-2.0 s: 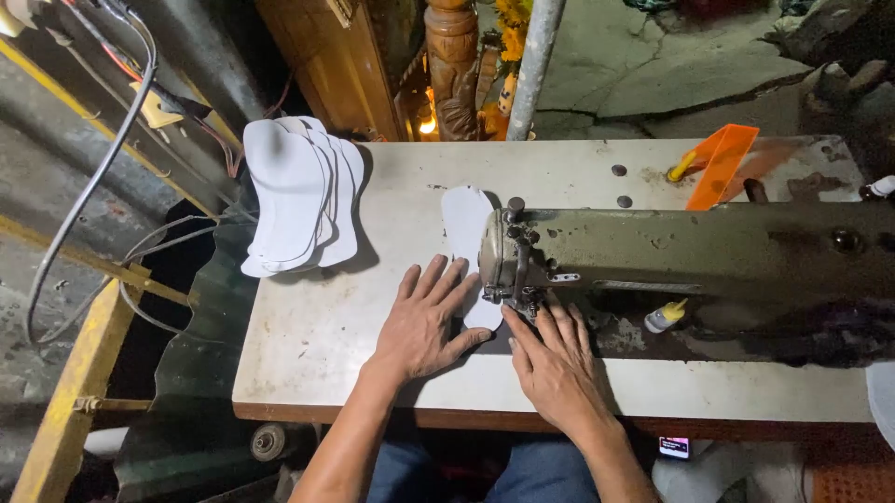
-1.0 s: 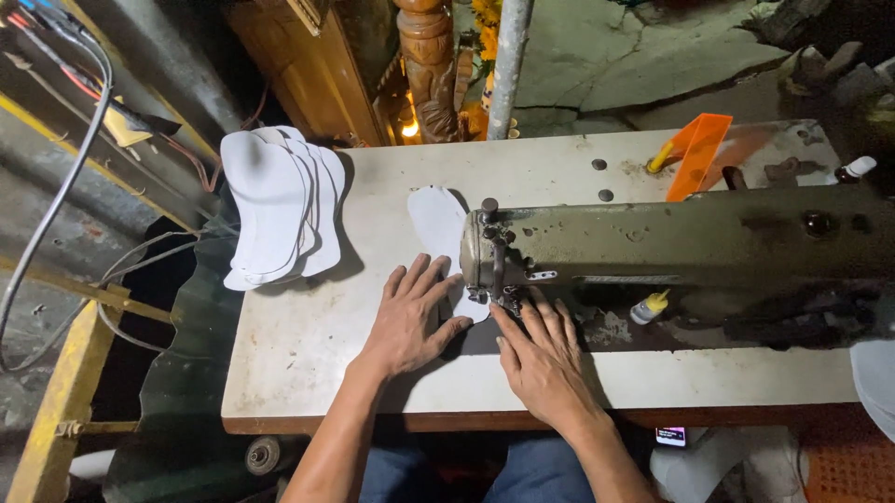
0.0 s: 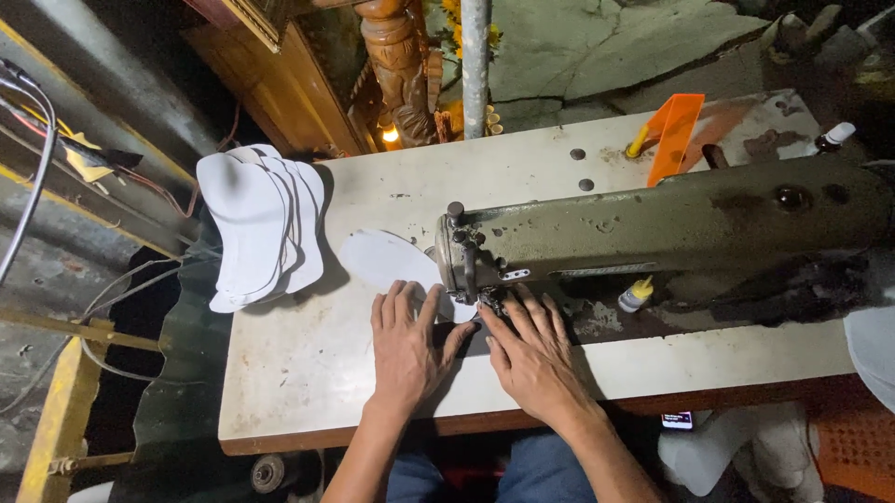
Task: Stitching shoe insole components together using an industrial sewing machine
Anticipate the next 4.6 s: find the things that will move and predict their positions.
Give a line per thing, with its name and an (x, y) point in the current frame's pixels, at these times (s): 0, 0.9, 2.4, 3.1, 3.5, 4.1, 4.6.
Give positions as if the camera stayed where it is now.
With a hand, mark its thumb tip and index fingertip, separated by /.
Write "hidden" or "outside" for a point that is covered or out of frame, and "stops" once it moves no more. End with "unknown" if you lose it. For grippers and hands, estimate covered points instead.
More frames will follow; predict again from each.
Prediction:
white shoe insole: (408, 275) (398, 319) (478, 369) (471, 361) (469, 356) (465, 348) (463, 341)
left hand: (469, 324)/(438, 287) (442, 349)/(427, 319) (503, 459)/(479, 395) (491, 447)/(473, 390) (488, 444)/(468, 387) (478, 436)/(461, 383) (476, 429)/(457, 379)

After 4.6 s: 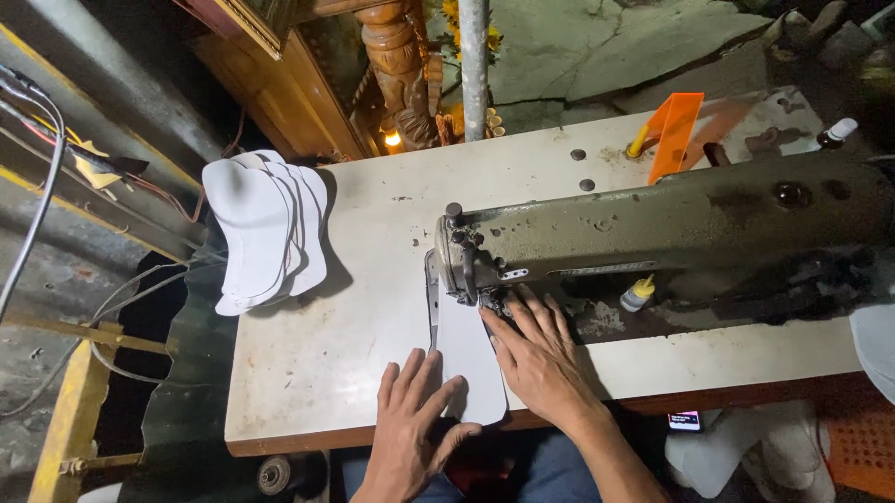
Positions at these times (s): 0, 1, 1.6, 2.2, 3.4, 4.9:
white shoe insole: (466, 341) (464, 327) (464, 321) (462, 314) (461, 304) (462, 288)
left hand: (479, 429)/(460, 379) (474, 413)/(456, 370) (472, 404)/(457, 365) (471, 393)/(460, 359) (470, 379)/(460, 349) (467, 362)/(453, 331)

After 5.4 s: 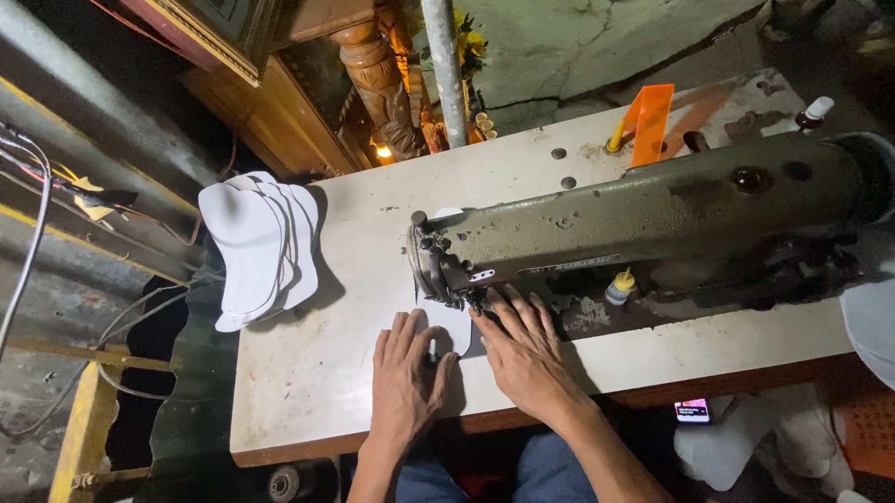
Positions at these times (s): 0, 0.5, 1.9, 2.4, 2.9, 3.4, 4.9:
white shoe insole: (445, 282) (444, 275) (438, 262) (437, 260) (434, 258) (416, 261) (390, 319)
left hand: (451, 356)/(441, 331) (451, 350)/(433, 316) (453, 336)/(430, 303) (452, 333)/(431, 301) (453, 329)/(428, 296) (437, 338)/(431, 304) (455, 367)/(436, 336)

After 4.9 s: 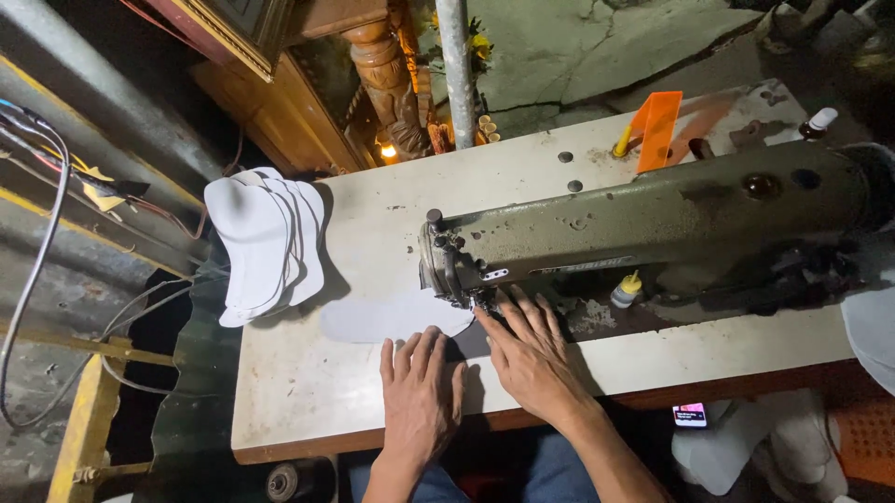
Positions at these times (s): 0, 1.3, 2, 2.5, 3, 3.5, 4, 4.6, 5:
white shoe insole: (397, 317) (433, 358) (450, 366) (448, 360) (448, 357) (448, 351) (449, 347) (450, 339) (450, 337)
left hand: (462, 366)/(443, 335) (424, 432)/(403, 403) (446, 455)/(428, 431) (439, 449)/(431, 420) (438, 443)/(430, 416) (441, 437)/(429, 410) (445, 434)/(429, 406) (450, 426)/(432, 398) (448, 419)/(433, 390)

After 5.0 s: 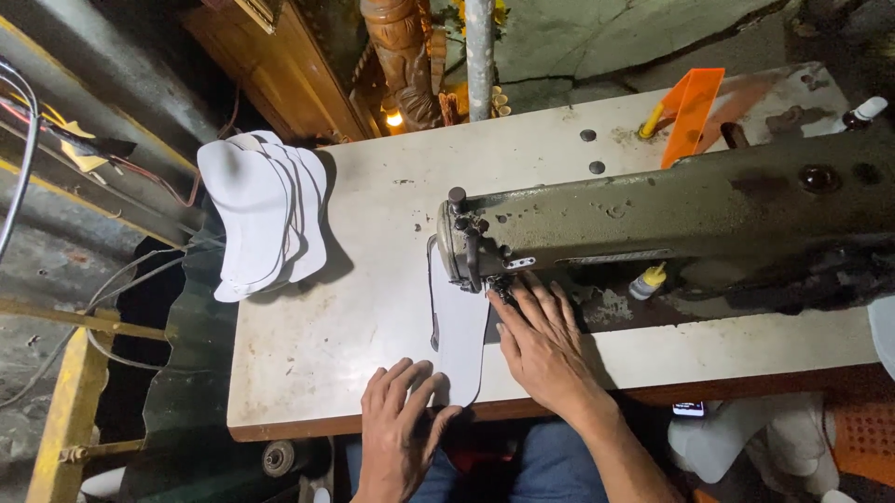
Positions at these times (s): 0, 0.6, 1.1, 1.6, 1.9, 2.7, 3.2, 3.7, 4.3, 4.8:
white shoe insole: (460, 324) (459, 319) (461, 314) (460, 309) (461, 307) (461, 299) (460, 295) (460, 292) (460, 285) (459, 281)
left hand: (456, 409)/(441, 378) (461, 404)/(447, 375) (466, 399)/(450, 370) (468, 391)/(454, 364) (468, 389)/(455, 362) (471, 379)/(456, 352) (471, 374)/(457, 347) (478, 369)/(462, 344) (484, 364)/(458, 324) (483, 363)/(452, 302)

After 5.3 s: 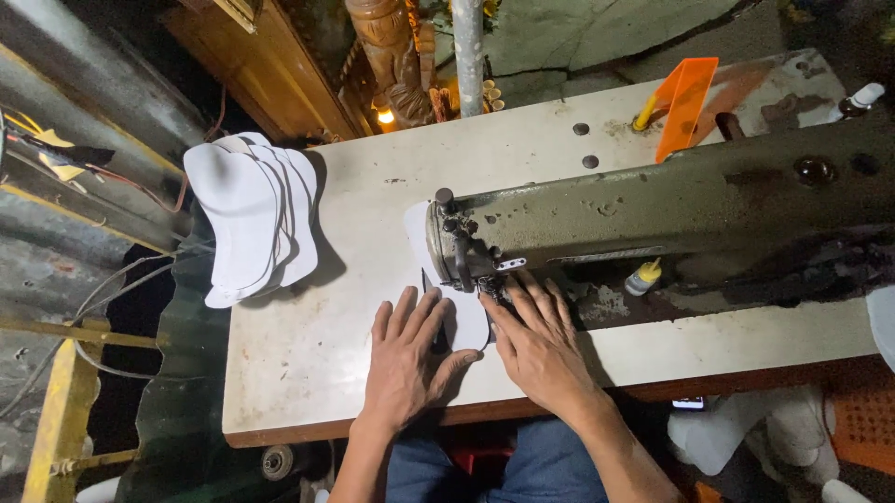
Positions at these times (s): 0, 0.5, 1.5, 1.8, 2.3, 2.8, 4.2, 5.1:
white shoe insole: (450, 277) (451, 274) (461, 272) (461, 276) (465, 282) (462, 279) (419, 239) (416, 328)
left hand: (474, 355)/(446, 300) (474, 352)/(446, 296) (472, 346)/(451, 297) (478, 341)/(450, 298) (481, 338)/(455, 294) (477, 331)/(450, 290) (453, 308)/(434, 253) (463, 357)/(438, 319)

